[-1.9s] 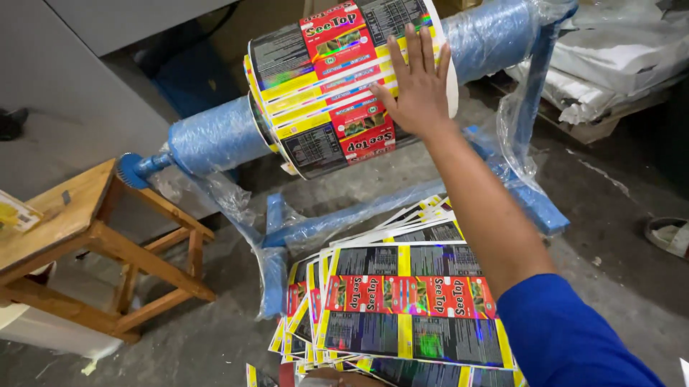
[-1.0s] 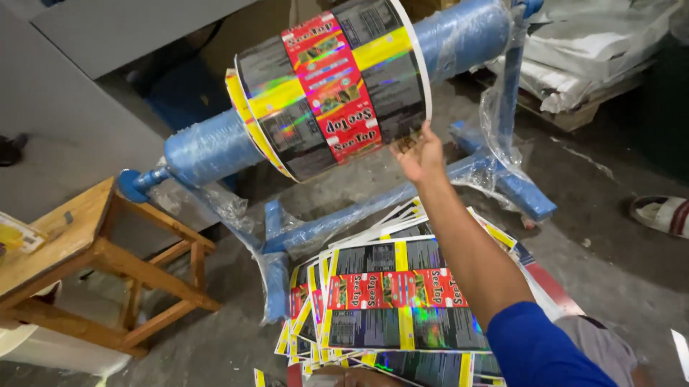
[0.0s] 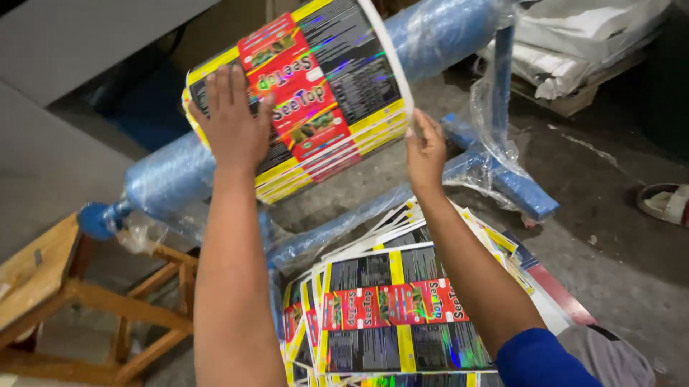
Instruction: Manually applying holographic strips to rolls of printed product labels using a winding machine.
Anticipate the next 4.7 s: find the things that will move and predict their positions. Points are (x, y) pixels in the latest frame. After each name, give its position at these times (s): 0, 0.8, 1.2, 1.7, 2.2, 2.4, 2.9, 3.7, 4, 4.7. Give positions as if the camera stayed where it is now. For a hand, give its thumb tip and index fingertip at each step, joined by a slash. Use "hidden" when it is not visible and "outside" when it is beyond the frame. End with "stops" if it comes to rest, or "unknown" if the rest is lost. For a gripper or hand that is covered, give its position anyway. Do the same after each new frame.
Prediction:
roll of printed labels on blue roller: (298, 95) (300, 98) (294, 104) (294, 109) (297, 105) (297, 105) (298, 107) (291, 112) (293, 85) (291, 89)
printed SeeTop label sheet: hidden hidden hidden hidden hidden hidden (309, 98) (326, 165) (341, 184) (366, 239)
left hand: (269, 98)/(234, 70) (267, 91)/(232, 67) (265, 94)/(230, 71) (266, 95)/(231, 73) (265, 94)/(230, 70) (264, 93)/(230, 69) (265, 92)/(231, 68) (291, 139)/(256, 110) (279, 101)/(244, 74) (279, 80)/(229, 56)
right hand: (407, 132)/(417, 110) (436, 117)/(421, 106) (434, 125)/(432, 110) (431, 106)/(423, 85) (431, 135)/(430, 117) (433, 132)/(429, 111) (420, 113)/(421, 99) (437, 209)/(433, 211) (460, 265)/(451, 260) (455, 254)/(445, 249)

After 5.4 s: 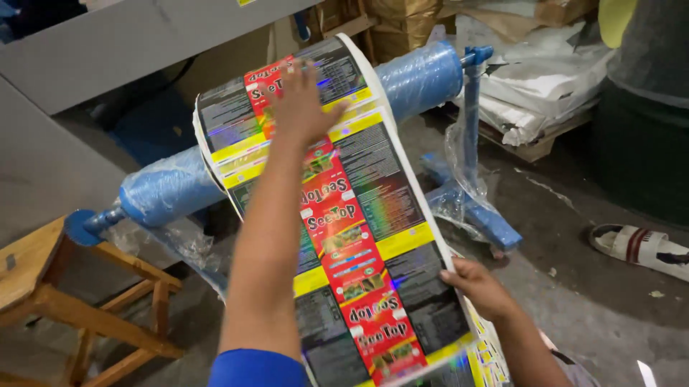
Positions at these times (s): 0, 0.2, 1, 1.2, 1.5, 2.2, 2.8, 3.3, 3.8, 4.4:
roll of printed labels on blue roller: (293, 116) (299, 113) (296, 121) (296, 119) (290, 119) (289, 128) (286, 113) (294, 109) (291, 95) (292, 110)
printed SeeTop label sheet: (353, 263) (351, 242) (369, 307) (382, 314) (374, 314) stops
printed SeeTop label sheet: hidden hidden hidden hidden hidden (290, 105) (311, 164) (339, 219) (337, 242) (353, 243)
left hand: (344, 105)/(304, 66) (379, 103)/(335, 59) (347, 96)/(315, 64) (286, 97)/(247, 76) (281, 105)/(241, 83) (302, 138)/(258, 110) (274, 115)/(243, 91) (278, 96)/(245, 76) (279, 99)/(249, 81) (369, 92)/(321, 52)
right hand: (443, 274)/(431, 269) (433, 264)/(423, 261) (428, 282)/(423, 272) (394, 258)/(384, 250) (366, 227)/(359, 219) (395, 119)/(389, 109) (409, 227)/(407, 231) (406, 231)/(398, 219) (436, 232)/(422, 220) (426, 254)/(419, 250)

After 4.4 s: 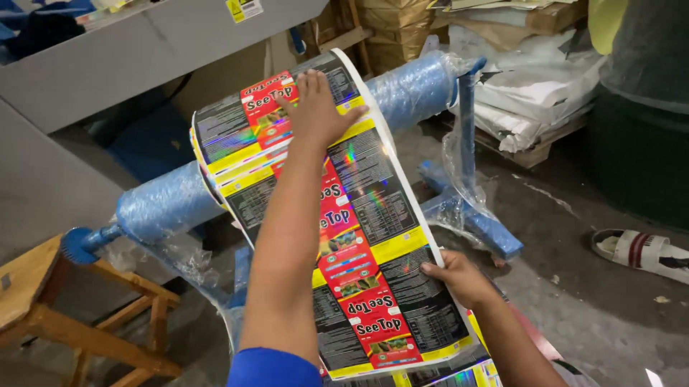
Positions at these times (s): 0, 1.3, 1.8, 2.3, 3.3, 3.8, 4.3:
roll of printed labels on blue roller: (285, 127) (291, 134) (287, 145) (278, 136) (286, 122) (286, 123) (292, 123)
printed SeeTop label sheet: (349, 258) (364, 331) stops
printed SeeTop label sheet: hidden hidden (292, 122) (305, 169) (356, 277) (352, 270) (346, 254)
left hand: (362, 108)/(313, 70) (272, 121)/(231, 101) (292, 164)/(246, 138) (279, 164)/(244, 139) (276, 113)/(242, 92) (349, 111)/(308, 74) (373, 119)/(321, 75)
right hand: (423, 267)/(415, 263) (365, 220)/(363, 210) (391, 143)/(383, 130) (390, 205)/(393, 207) (427, 250)/(415, 243) (423, 248)/(412, 243) (413, 242)/(405, 239)

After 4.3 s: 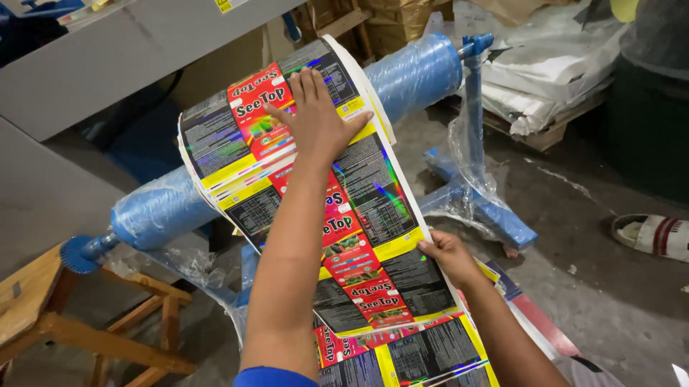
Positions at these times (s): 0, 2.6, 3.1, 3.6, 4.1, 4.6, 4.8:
roll of printed labels on blue roller: (282, 127) hidden (329, 96) (321, 107) (312, 94) (319, 100) (320, 98)
printed SeeTop label sheet: (350, 258) hidden (440, 326) stops
printed SeeTop label sheet: hidden hidden (370, 165) (364, 209) (397, 247) (388, 232) (382, 225)

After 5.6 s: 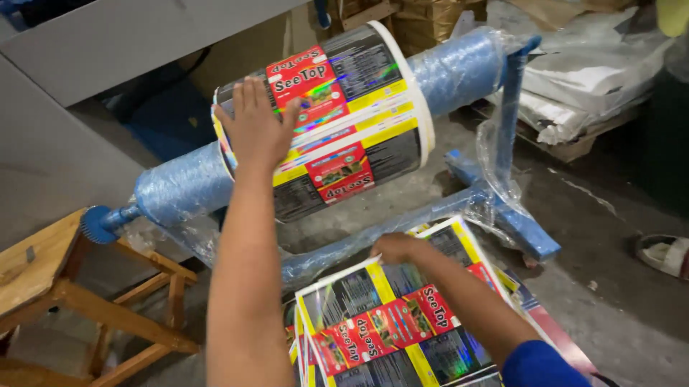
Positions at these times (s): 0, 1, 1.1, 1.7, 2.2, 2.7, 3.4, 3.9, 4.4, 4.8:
roll of printed labels on blue roller: (321, 120) (316, 128) (315, 132) (304, 116) (311, 106) (310, 105) (315, 115) (324, 108) (320, 117) (317, 116)
printed SeeTop label sheet: (396, 320) (394, 337) (394, 337) (394, 337) (394, 337) (394, 337) (394, 337) (394, 337) hidden hidden
printed SeeTop label sheet: hidden (319, 112) (321, 119) (333, 160) (343, 196) (367, 255) (375, 261) (356, 250) (407, 319) (391, 318)
left hand: (295, 103)/(252, 79) (322, 159)/(271, 128) (323, 164)/(272, 133) (298, 122)/(264, 93) (292, 89)/(265, 71) (303, 96)/(265, 74) (403, 102)/(352, 55) (412, 103)/(358, 51) (296, 104)/(255, 79) (296, 116)/(254, 88)
right hand: (381, 266)/(376, 260) (421, 157)/(418, 144) (419, 147)/(413, 137) (423, 212)/(421, 208) (422, 206)/(410, 196) (448, 242)/(437, 237) (451, 253)/(439, 250) (428, 268)/(421, 266) (399, 262)/(393, 255) (401, 173)/(399, 162)

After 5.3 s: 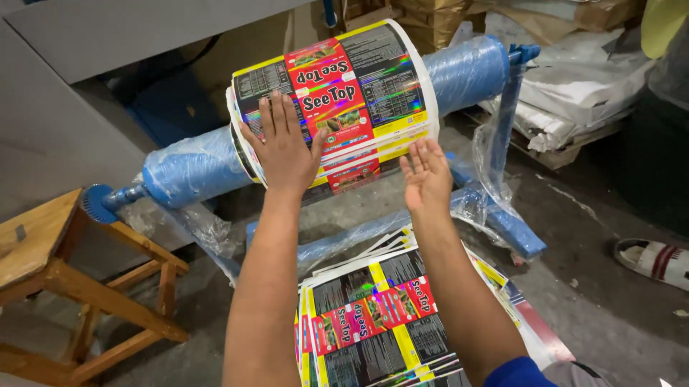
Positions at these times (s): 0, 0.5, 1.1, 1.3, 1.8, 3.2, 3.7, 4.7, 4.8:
roll of printed labels on blue roller: (332, 113) (331, 118) (325, 95) (327, 95) (321, 86) (337, 94) (331, 109) stops
printed SeeTop label sheet: (332, 91) (339, 105) (358, 172) (359, 174) (374, 227) (390, 228) (401, 299) (386, 311) (386, 311)
left hand: (325, 131)/(284, 98) (329, 142)/(286, 110) (312, 81)/(286, 61) (314, 75)/(291, 53) (314, 73)/(295, 59) (420, 83)/(370, 39) (383, 74)/(344, 45) (332, 122)/(292, 89) (331, 126)/(291, 92)
right hand: (426, 147)/(429, 136) (413, 127)/(413, 120) (449, 262)/(431, 247) (442, 209)/(418, 192) (464, 236)/(456, 238) (448, 251)/(438, 250) (450, 279)/(443, 269) (431, 128)/(424, 114) (427, 137)/(427, 125)

